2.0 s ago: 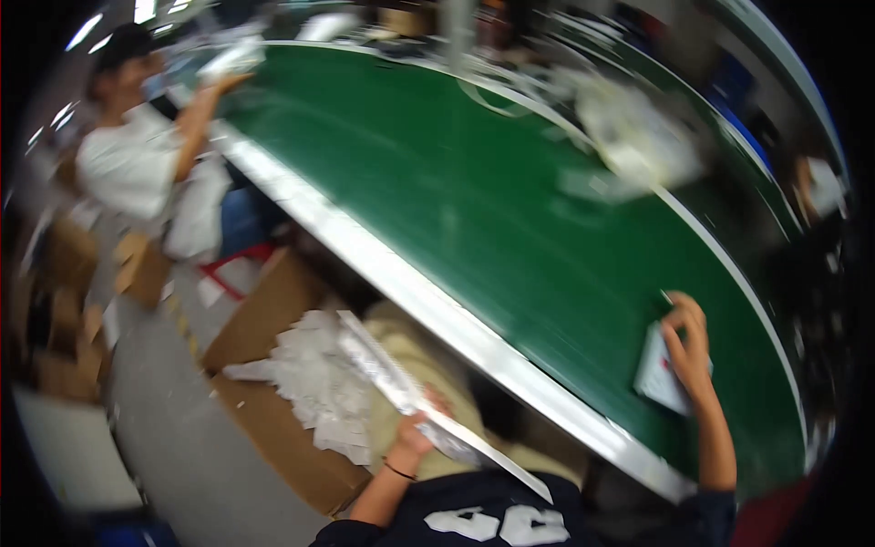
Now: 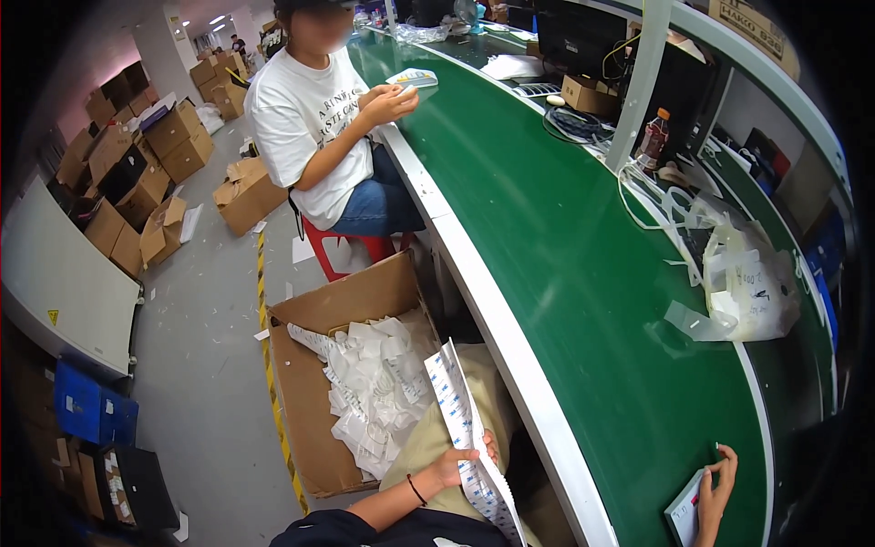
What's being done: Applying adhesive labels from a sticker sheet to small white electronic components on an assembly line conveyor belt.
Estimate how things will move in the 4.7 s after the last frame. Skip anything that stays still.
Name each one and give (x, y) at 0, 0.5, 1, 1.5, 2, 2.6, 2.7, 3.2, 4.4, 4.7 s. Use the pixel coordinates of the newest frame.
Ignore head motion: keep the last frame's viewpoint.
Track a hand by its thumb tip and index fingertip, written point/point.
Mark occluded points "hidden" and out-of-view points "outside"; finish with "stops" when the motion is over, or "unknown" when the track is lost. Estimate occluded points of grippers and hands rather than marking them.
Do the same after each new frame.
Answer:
flat white electronic device with red switch: (689, 509) (699, 511) (698, 513) (696, 503) (695, 495) (691, 487) (690, 483) (691, 474) (678, 452) (671, 456)
right hand: (708, 481)/(710, 480) (709, 490)/(719, 474) (678, 502)/(704, 477) (681, 492)/(707, 467) (686, 495)/(706, 469) (674, 480)/(690, 453) (671, 479)/(683, 452) (660, 483)/(664, 460) (660, 444)/(670, 438) (652, 434)/(654, 425)

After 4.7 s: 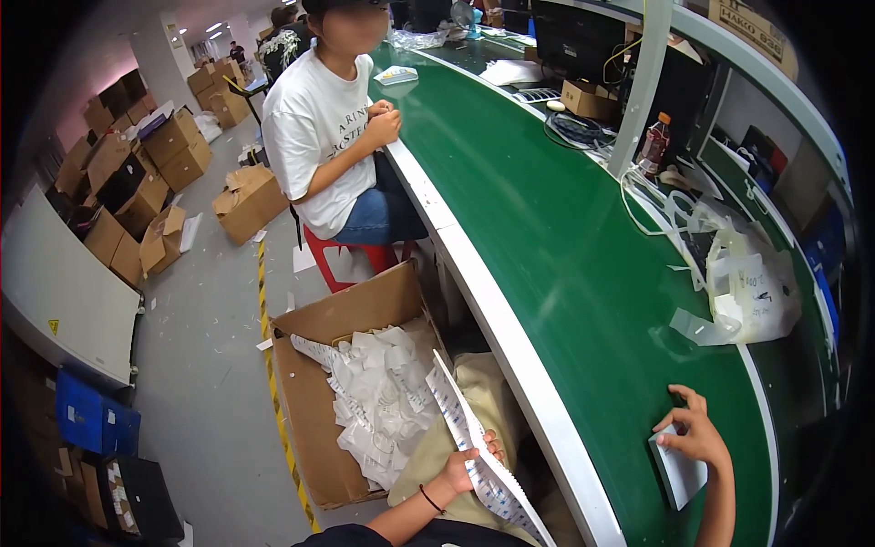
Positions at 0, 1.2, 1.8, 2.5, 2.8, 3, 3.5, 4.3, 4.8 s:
white 3M sticker sheet: (480, 455) (431, 434) (417, 431) (436, 479) (458, 500) (444, 477) (466, 469) (474, 478) (483, 487)
flat white electronic device with red switch: (680, 462) (695, 478) stops
left hand: (478, 457)/(486, 439) (407, 431)/(415, 400) (475, 469)/(464, 431) (478, 507)/(459, 468) (475, 517)/(465, 480) (442, 482)/(444, 452) (450, 449)/(460, 432) (458, 464)/(467, 444) (468, 476)/(477, 457)
right hand: (660, 440)/(663, 432) (684, 451)/(683, 435) (517, 491)/(519, 474) (538, 516)/(540, 511) (554, 535)/(557, 534) (645, 518)/(653, 517) (709, 478)/(710, 476) (702, 482)/(705, 475) (698, 499)/(711, 484)

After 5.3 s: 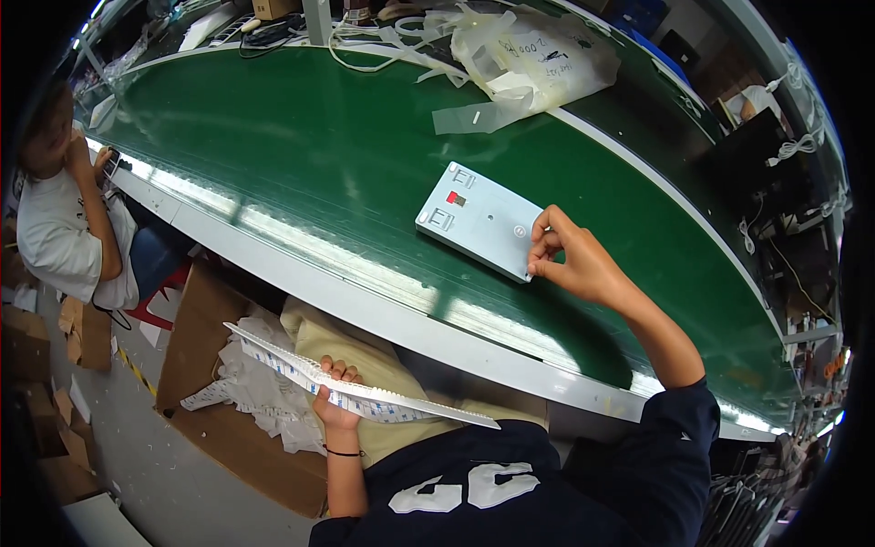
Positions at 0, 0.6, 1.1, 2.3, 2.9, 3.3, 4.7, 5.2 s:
flat white electronic device with red switch: (483, 222) (485, 225) (477, 233) (420, 214) (408, 197) (381, 193) (324, 173) (310, 167)
right hand: (536, 266)/(540, 243) (526, 270)/(530, 257) (539, 283)/(531, 274) (504, 255)/(494, 254) (516, 257)/(484, 247) (503, 256)/(463, 237) (428, 231)/(408, 212) (434, 225)/(404, 201)

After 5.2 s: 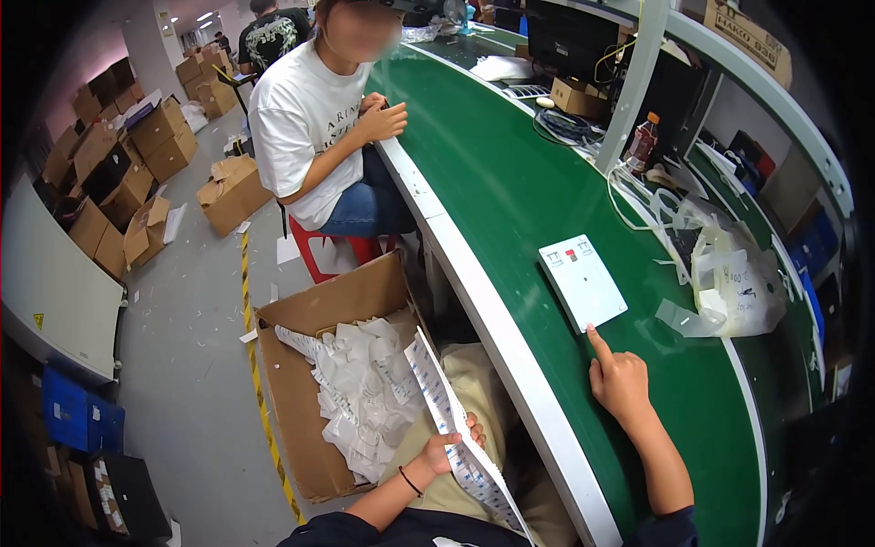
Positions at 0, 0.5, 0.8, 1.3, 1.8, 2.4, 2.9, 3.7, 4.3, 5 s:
flat white electronic device with red switch: (582, 283) (572, 270) (573, 246) stops
right hand: (601, 361)/(596, 334) (596, 352)/(591, 319) (617, 417)/(610, 397) outside outside outside outside outside outside outside

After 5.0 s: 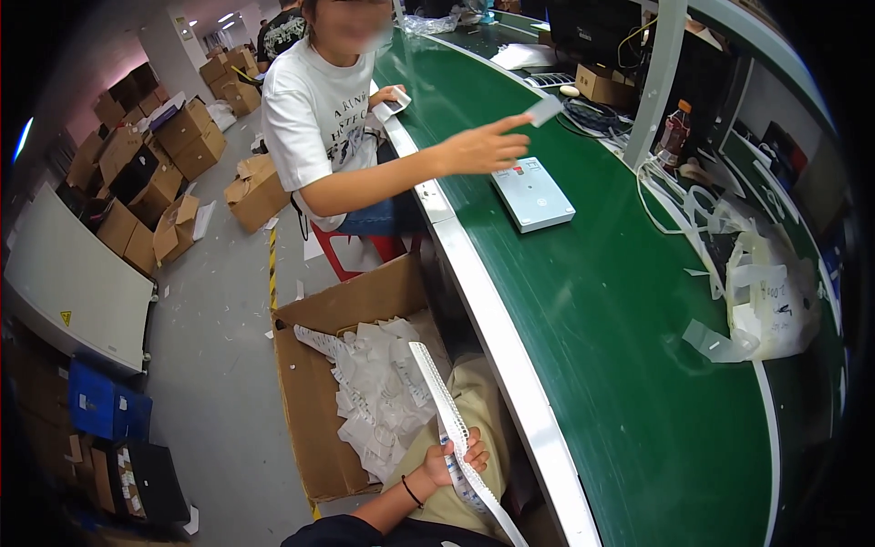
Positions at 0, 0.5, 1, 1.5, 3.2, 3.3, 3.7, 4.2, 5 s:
white 3M sticker sheet: (458, 444) (457, 446) (443, 475) (498, 525) outside outside outside outside (529, 502)
left hand: (450, 446)/(468, 443) (449, 447)/(467, 444) (427, 468)/(450, 464) outside outside outside outside outside outside

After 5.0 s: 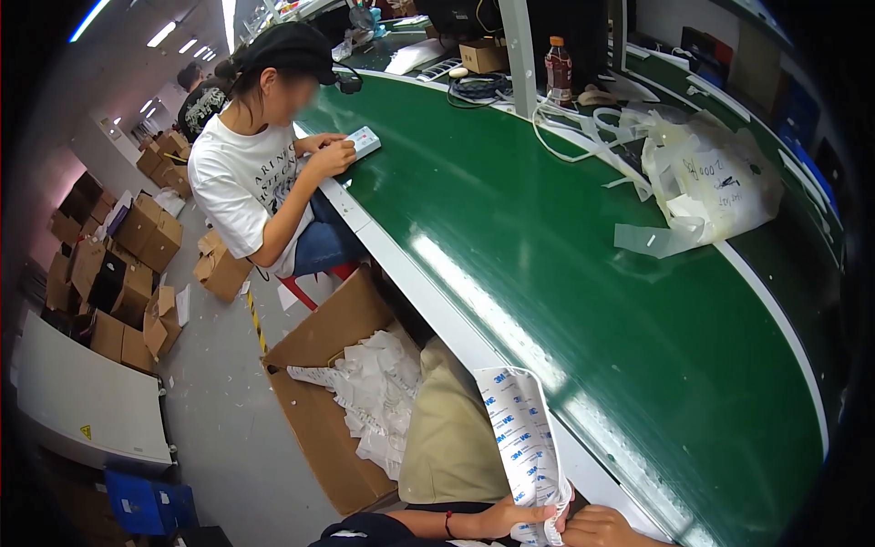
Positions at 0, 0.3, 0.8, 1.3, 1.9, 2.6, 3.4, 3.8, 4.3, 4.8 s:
white 3M sticker sheet: (526, 451) (518, 466) (602, 461) (664, 471) (658, 495) (569, 468) (555, 460) (553, 452) (552, 434) (562, 419)
left hand: (556, 513)/(570, 498) (548, 515)/(566, 497) (578, 496)/(593, 481) (596, 519)/(603, 512) (579, 520)/(589, 516) (410, 474)/(411, 467) (396, 465)/(404, 454) (414, 477)/(410, 475) (413, 486)/(406, 485) (413, 491)/(409, 486)
right hand: (555, 544)/(563, 539) (564, 541)/(570, 537) outside outside (446, 513)/(450, 517) (596, 502)/(592, 502) (592, 504)/(600, 509) (589, 514)/(596, 515) (585, 528)/(599, 529) (578, 537)/(592, 541)

